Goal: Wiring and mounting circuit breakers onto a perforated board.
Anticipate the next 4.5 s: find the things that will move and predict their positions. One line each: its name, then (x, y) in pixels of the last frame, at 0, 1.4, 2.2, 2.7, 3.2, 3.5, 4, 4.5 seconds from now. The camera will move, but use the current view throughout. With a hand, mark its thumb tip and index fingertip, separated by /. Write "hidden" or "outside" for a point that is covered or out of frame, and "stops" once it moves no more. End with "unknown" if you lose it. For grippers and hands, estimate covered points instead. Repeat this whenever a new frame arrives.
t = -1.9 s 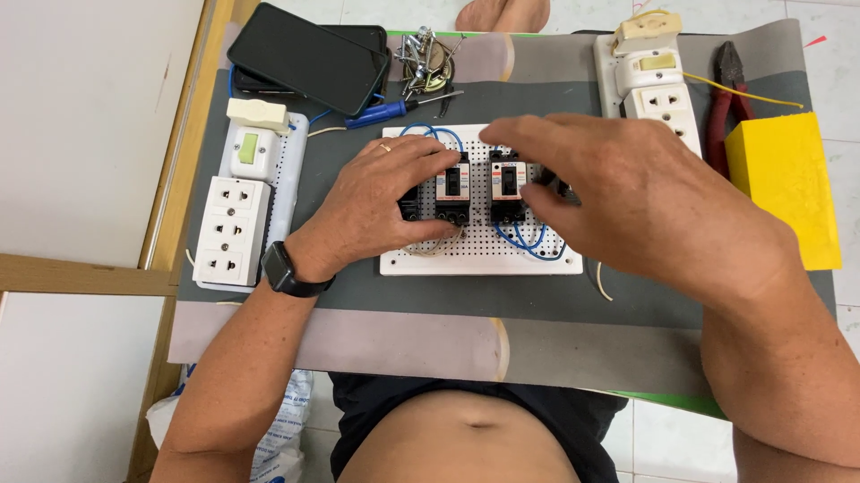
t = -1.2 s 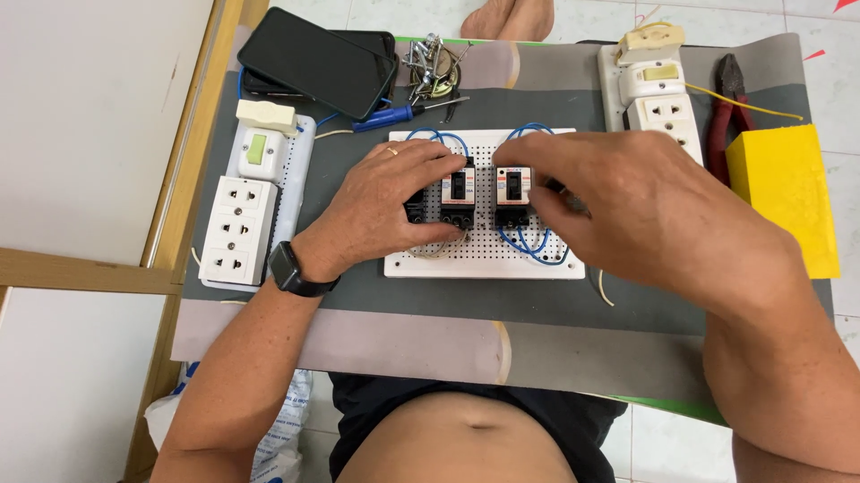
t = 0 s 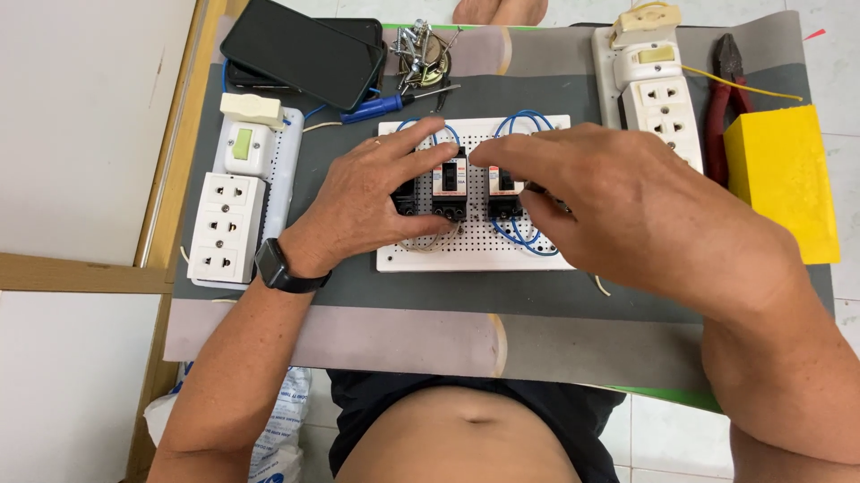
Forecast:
right hand: (537, 192)/(478, 156) (515, 171)/(515, 132) (529, 179)/(492, 153) (512, 162)/(516, 134) (511, 170)/(520, 137) (517, 174)/(510, 150) (514, 178)/(517, 147) (519, 185)/(493, 154)

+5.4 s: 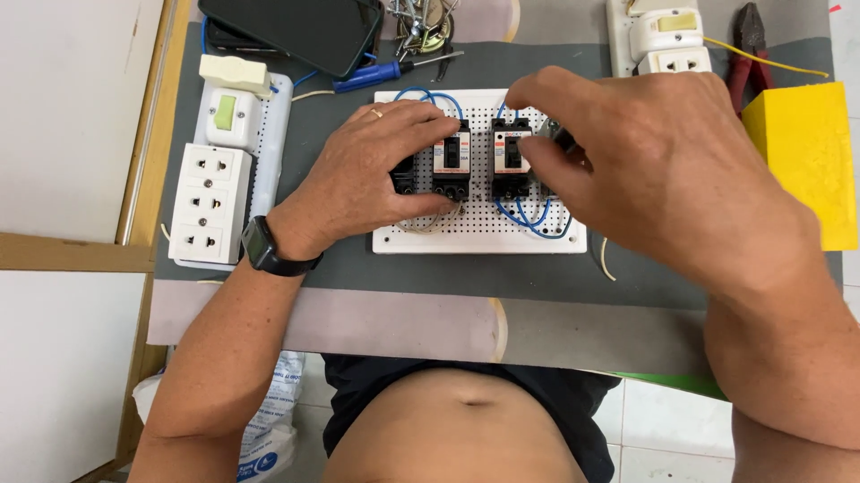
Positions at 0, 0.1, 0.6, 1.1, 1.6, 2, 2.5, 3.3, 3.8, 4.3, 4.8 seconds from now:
right hand: (546, 130)/(525, 100) (565, 153)/(513, 112) (508, 145)/(534, 103) (536, 139)/(527, 116) (547, 143)/(518, 104) (550, 142)/(540, 120) (546, 140)/(529, 113) (536, 162)/(521, 142) (556, 156)/(513, 121) (530, 153)/(523, 140) (520, 140)/(544, 128)

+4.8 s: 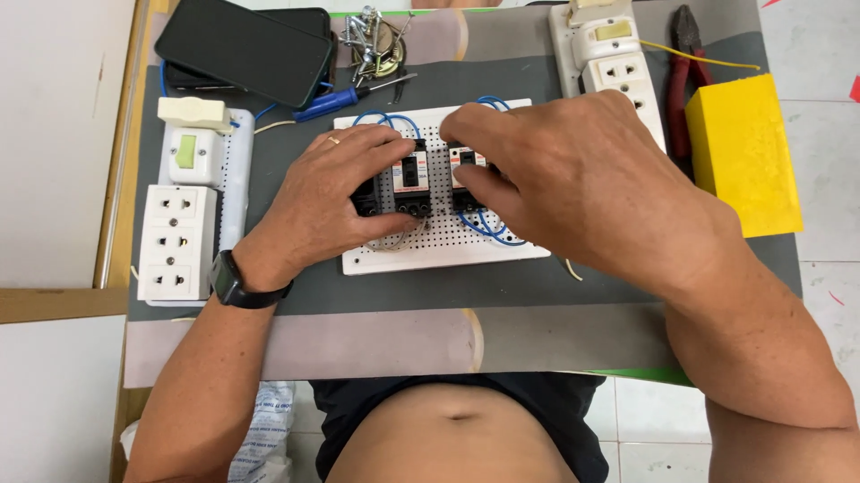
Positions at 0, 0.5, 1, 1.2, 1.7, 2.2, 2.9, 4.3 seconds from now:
right hand: (465, 161)/(485, 148) (486, 174)/(432, 147) (468, 159)/(494, 160) (492, 173)/(442, 147) (493, 171)/(466, 159) (456, 182)/(442, 147) (461, 180)/(437, 146) (462, 171)/(465, 137)

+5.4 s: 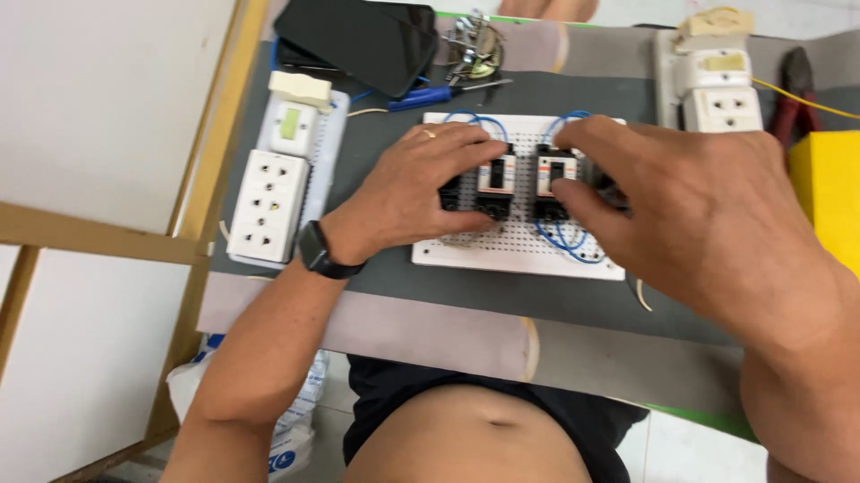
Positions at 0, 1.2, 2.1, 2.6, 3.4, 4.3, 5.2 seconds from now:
right hand: (564, 182)/(575, 136) (590, 166)/(579, 142) (575, 184)/(570, 139) (589, 169)/(583, 153) (604, 184)/(575, 164) (582, 171)/(583, 151) (612, 185)/(566, 154)

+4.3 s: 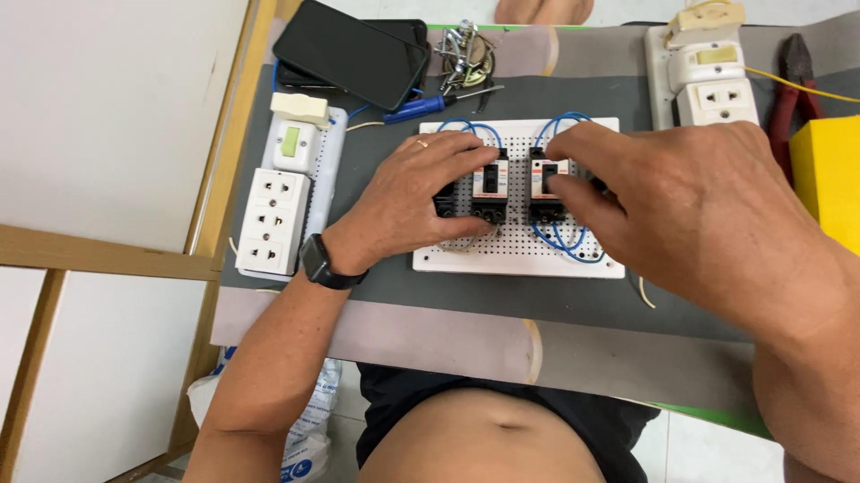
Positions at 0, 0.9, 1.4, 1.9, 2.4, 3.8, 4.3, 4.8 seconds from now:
right hand: (571, 172)/(571, 153) (601, 184)/(554, 156) (596, 182)/(571, 161) (556, 193)/(572, 146) (570, 178)/(580, 155) (594, 185)/(528, 141) (559, 177)/(539, 147) (578, 165)/(543, 130)

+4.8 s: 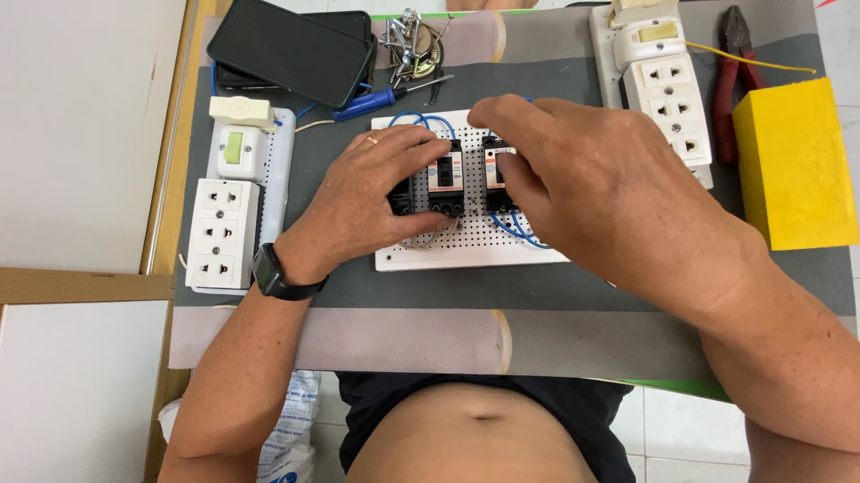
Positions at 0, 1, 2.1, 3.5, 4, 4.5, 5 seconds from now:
left hand: (451, 223)/(447, 145) (450, 223)/(448, 146) (449, 222)/(449, 144) (449, 224)/(446, 147) (449, 224)/(446, 147) (481, 233)/(464, 189) (461, 205)/(455, 195)
right hand: (519, 152)/(479, 119) (502, 164)/(477, 128) (532, 181)/(472, 149) (498, 171)/(504, 153) (499, 161)/(489, 142) (514, 123)/(512, 93) (502, 113)/(502, 85)

